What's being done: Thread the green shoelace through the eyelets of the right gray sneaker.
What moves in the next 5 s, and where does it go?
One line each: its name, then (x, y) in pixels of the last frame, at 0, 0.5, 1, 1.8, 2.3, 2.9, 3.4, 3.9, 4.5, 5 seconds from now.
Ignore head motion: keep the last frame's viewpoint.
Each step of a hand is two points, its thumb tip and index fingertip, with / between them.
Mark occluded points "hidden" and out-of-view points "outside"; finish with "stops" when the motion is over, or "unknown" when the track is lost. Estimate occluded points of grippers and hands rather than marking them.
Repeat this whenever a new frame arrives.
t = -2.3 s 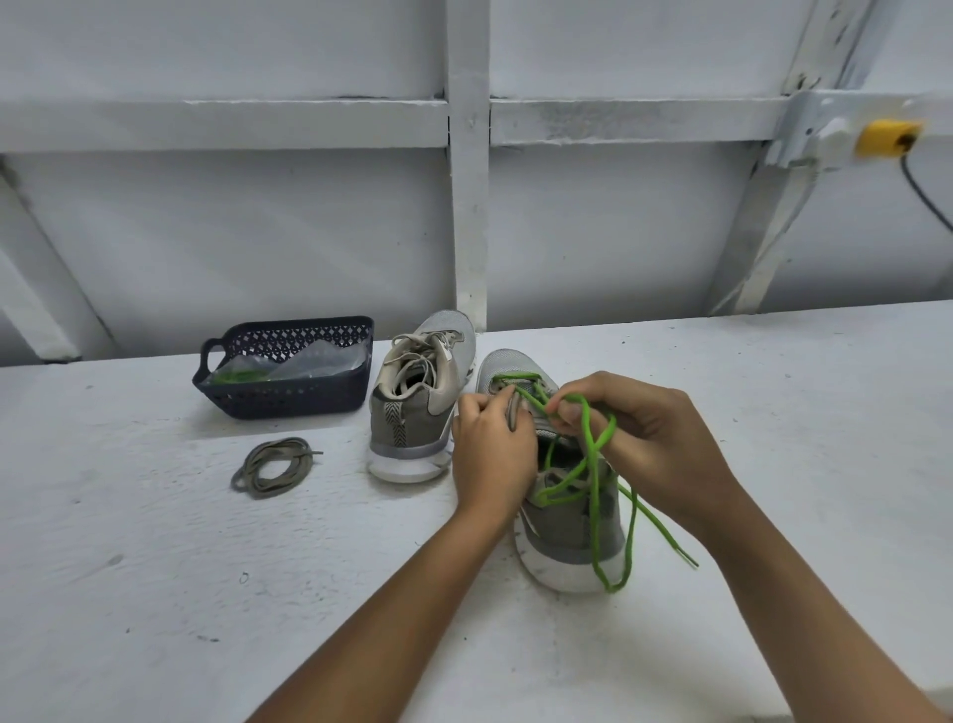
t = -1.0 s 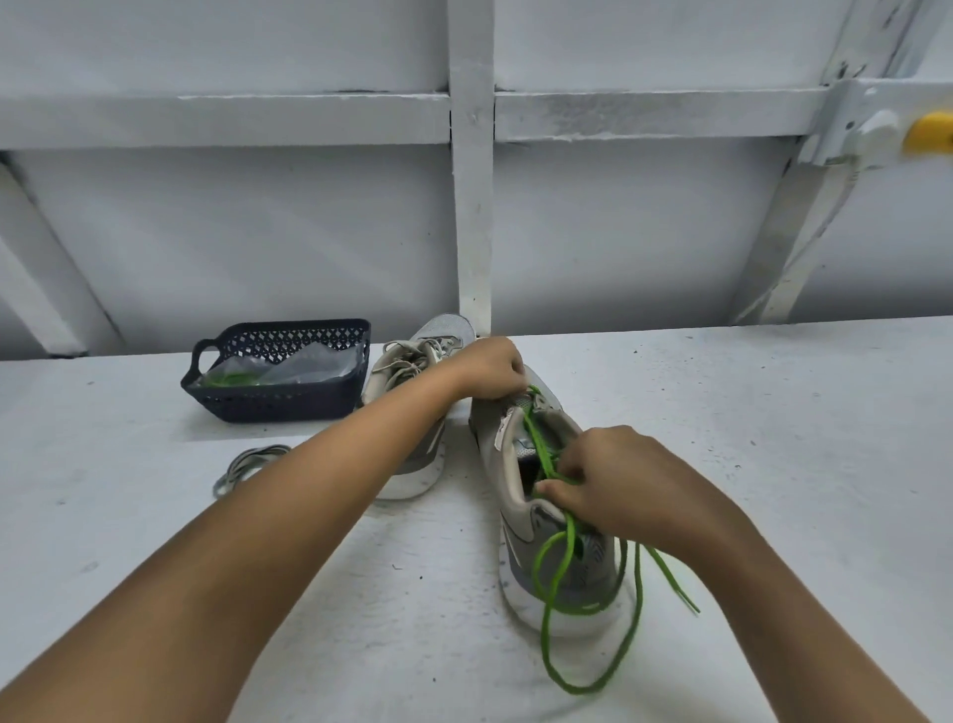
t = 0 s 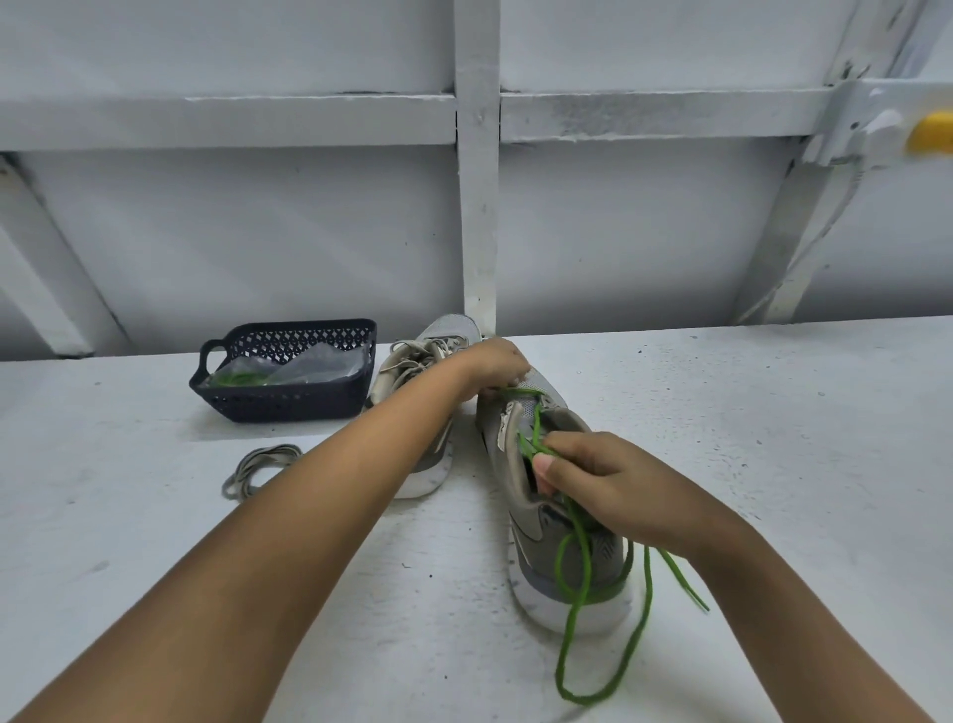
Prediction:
green shoelace: (572, 514) (560, 456) (514, 402) (482, 434) (551, 385) (537, 412) (524, 399) (520, 398) (514, 398) (538, 394)
left hand: (514, 368)/(528, 370) (532, 321)/(538, 364) (351, 243)/(404, 265) (339, 145)/(404, 157) (606, 456)/(572, 472) (486, 395)/(522, 418) (470, 406)/(478, 412) (552, 289)/(565, 317) (538, 281)/(515, 333) (519, 410)/(497, 425)
right hand: (530, 454)/(554, 496) (501, 326)/(502, 370) (544, 254)/(513, 248) (408, 359)/(416, 416) (619, 245)/(615, 283) (607, 299)/(602, 328) (585, 249)/(579, 263) (582, 270)/(539, 287) (576, 354)/(560, 368) (560, 382)/(552, 389)

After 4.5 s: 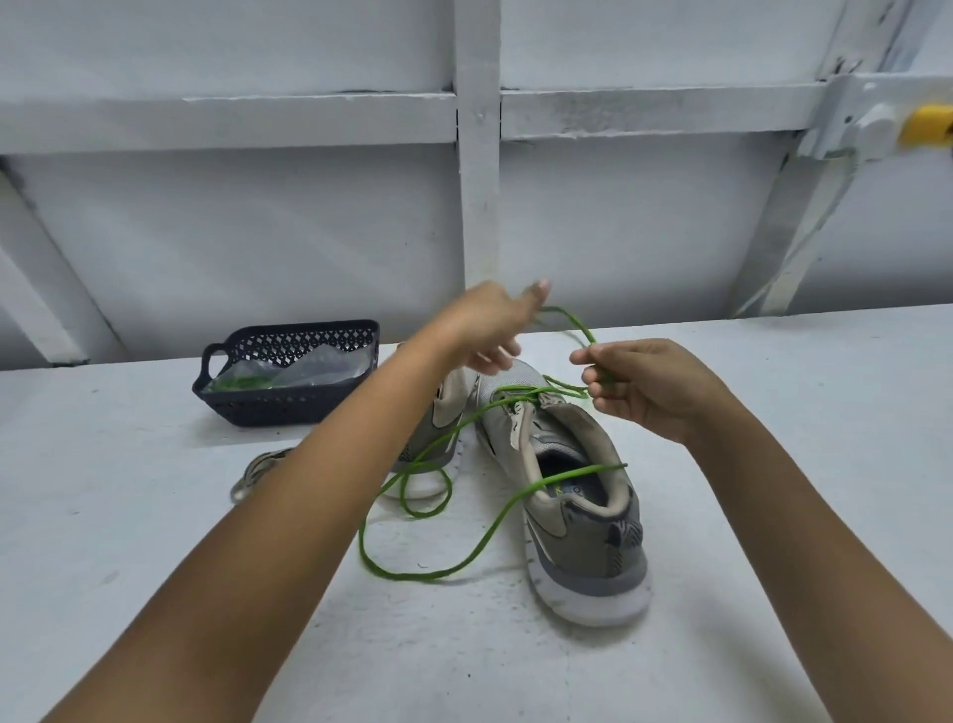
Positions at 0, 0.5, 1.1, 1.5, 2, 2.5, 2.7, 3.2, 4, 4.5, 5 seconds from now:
green shoelace: (524, 395) (546, 390) (553, 390) (559, 384) (566, 381) (544, 391) (525, 396) (512, 400) (530, 395) (470, 430) (484, 507)
left hand: (546, 278)/(524, 330) (530, 407)/(509, 423) (544, 371)/(513, 374) (529, 393)/(529, 399) (542, 401)/(546, 404) (512, 376)/(519, 384) (482, 338)/(492, 345) (499, 369)/(496, 374) (521, 371)/(527, 381) (489, 350)/(473, 357) (532, 391)/(524, 395)
right hand: (585, 350)/(570, 363) (568, 378)/(560, 385) (573, 382)/(566, 392) (565, 382)/(563, 402) (550, 389)/(553, 400) (575, 380)/(570, 401) (586, 383)/(575, 392) (581, 364)/(597, 395) (538, 405)/(556, 386) (559, 397)/(560, 409) (565, 408)/(559, 409)

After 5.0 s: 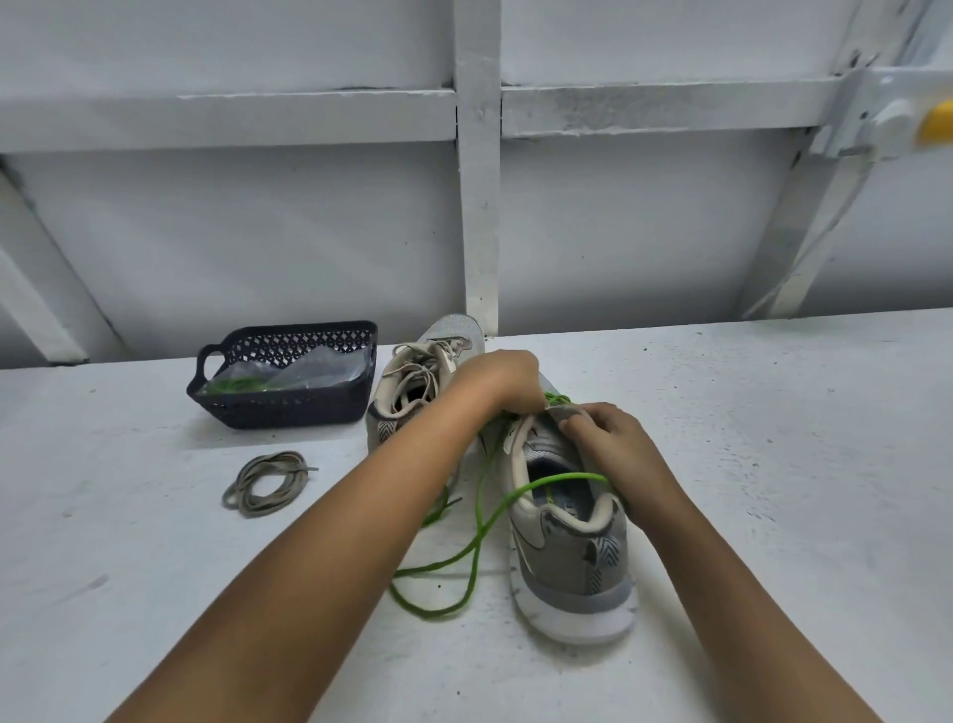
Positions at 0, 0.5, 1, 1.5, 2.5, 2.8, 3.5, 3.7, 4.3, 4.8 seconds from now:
green shoelace: (479, 514) (475, 471) (471, 462) (469, 491) (460, 463) (457, 469) (481, 480) (479, 482) (472, 473) (471, 470)
left hand: (531, 395)/(521, 400) (524, 378)/(526, 387) (522, 362)/(511, 389) (529, 404)/(531, 411) (528, 423)/(529, 431) (546, 405)/(543, 422) (531, 391)/(537, 395) (532, 380)/(533, 388) (530, 360)/(532, 378) (536, 379)/(536, 385)
right hand: (563, 414)/(557, 415) (570, 403)/(570, 421) (567, 403)/(567, 421) (589, 405)/(578, 421) (581, 407)/(578, 422) (531, 428)/(527, 405) (555, 411)/(540, 408) (558, 415)/(547, 415) (557, 414)/(556, 415) (556, 410)/(555, 413)

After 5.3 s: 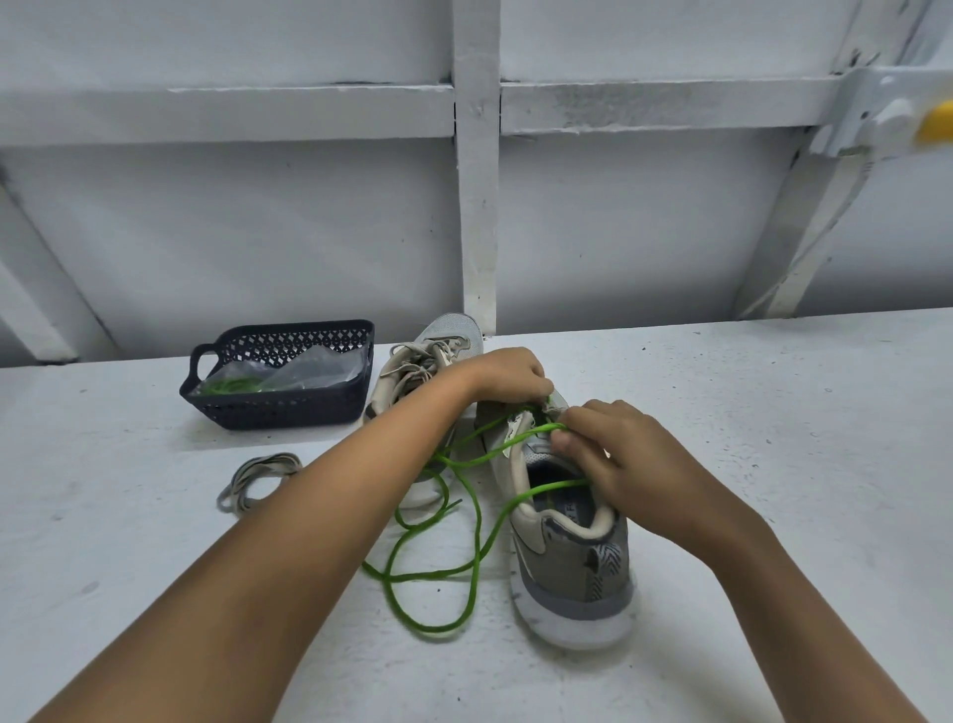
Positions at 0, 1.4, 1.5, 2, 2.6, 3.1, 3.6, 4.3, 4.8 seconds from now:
green shoelace: (469, 462) (470, 458) (465, 462) (466, 460) (436, 452) (474, 449) (503, 452) (493, 483) (508, 390)
left hand: (540, 387)/(528, 395) (515, 396)/(509, 407) (506, 402)/(506, 411) (484, 349)/(492, 345) (459, 256)/(473, 255) (448, 300)/(460, 314) (449, 246)/(496, 272) (507, 392)/(500, 384) (493, 390)/(493, 387)
right hand: (551, 430)/(565, 447) (549, 458)/(546, 468) (544, 463)/(537, 466) (503, 502)/(533, 540) (443, 349)/(432, 389) (582, 265)/(569, 274) (505, 329)/(493, 344) (524, 339)/(514, 352) (522, 404)/(512, 407)

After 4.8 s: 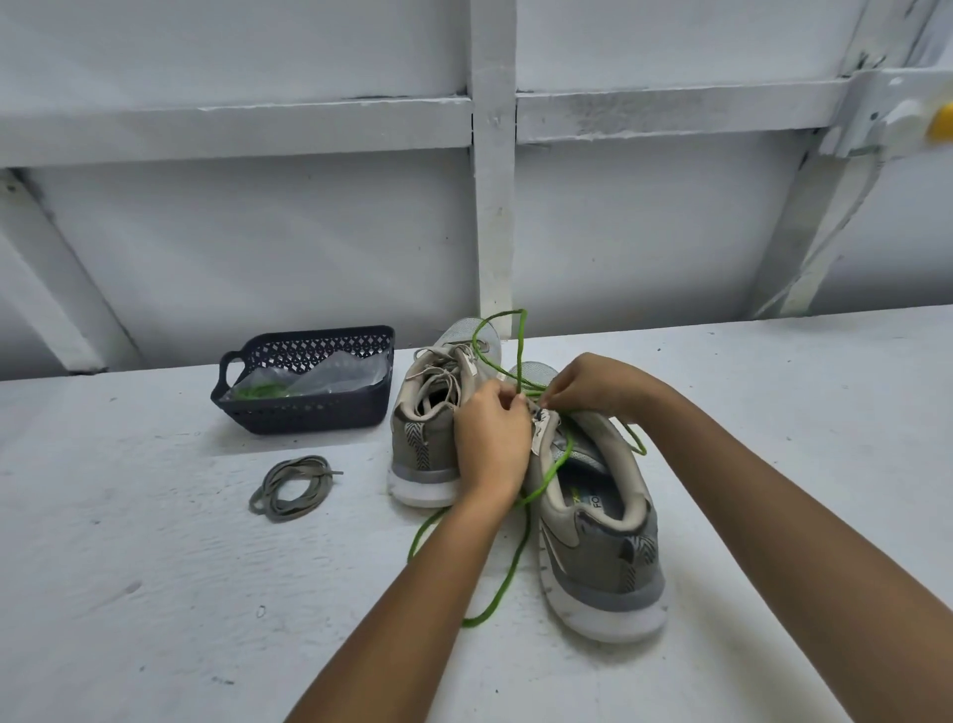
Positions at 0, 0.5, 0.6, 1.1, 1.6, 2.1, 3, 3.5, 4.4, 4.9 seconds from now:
green shoelace: (530, 391) (530, 386) (530, 387) (529, 390) (531, 391) (569, 405) (530, 391) (574, 408) (547, 405) (567, 422)
left hand: (516, 391)/(515, 388) (516, 390)/(514, 387) (516, 388)/(514, 386) (522, 401)/(522, 415) (561, 427)/(527, 402) (525, 428)/(521, 403) (527, 430)/(533, 418) stops
right hand: (544, 404)/(535, 408) (536, 410)/(542, 411) (539, 410)/(542, 410) (547, 408)/(537, 408) (557, 401)/(555, 408) (629, 325)/(652, 335) (555, 400)/(555, 396) (604, 380)/(616, 389) (568, 412)/(573, 429) (552, 380)/(571, 402)

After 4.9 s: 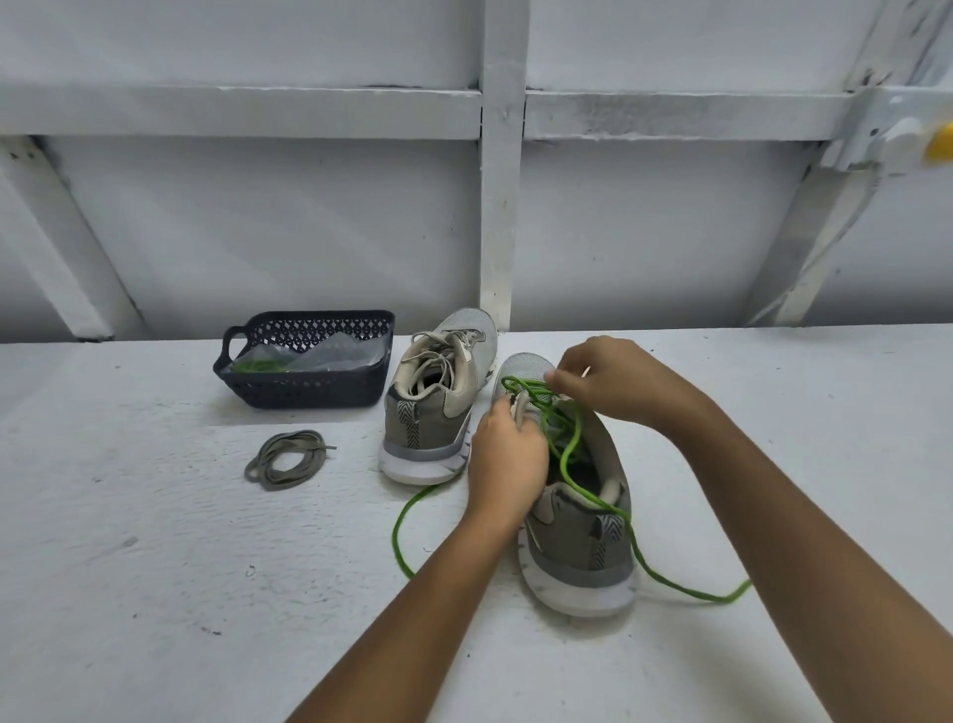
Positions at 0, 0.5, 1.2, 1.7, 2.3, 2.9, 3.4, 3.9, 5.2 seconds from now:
green shoelace: (554, 410) (547, 416) (548, 416) (541, 438) (544, 441) (543, 441) (541, 440) (539, 439) (556, 409)
left hand: (521, 413)/(520, 401) (520, 412)/(517, 397) (522, 414)/(519, 402) (502, 377)/(519, 387) (516, 362)/(525, 354) (507, 353)/(503, 354) (516, 375)/(523, 385) (507, 356)/(507, 358) (536, 403)/(514, 369)
right hand: (541, 369)/(559, 392) (541, 399)/(548, 407) (552, 438)/(566, 450) (552, 411)/(556, 414) (549, 416)/(549, 410) (563, 414)/(544, 409) (550, 415)/(549, 418) (554, 414)/(553, 419) (592, 340)/(590, 348)

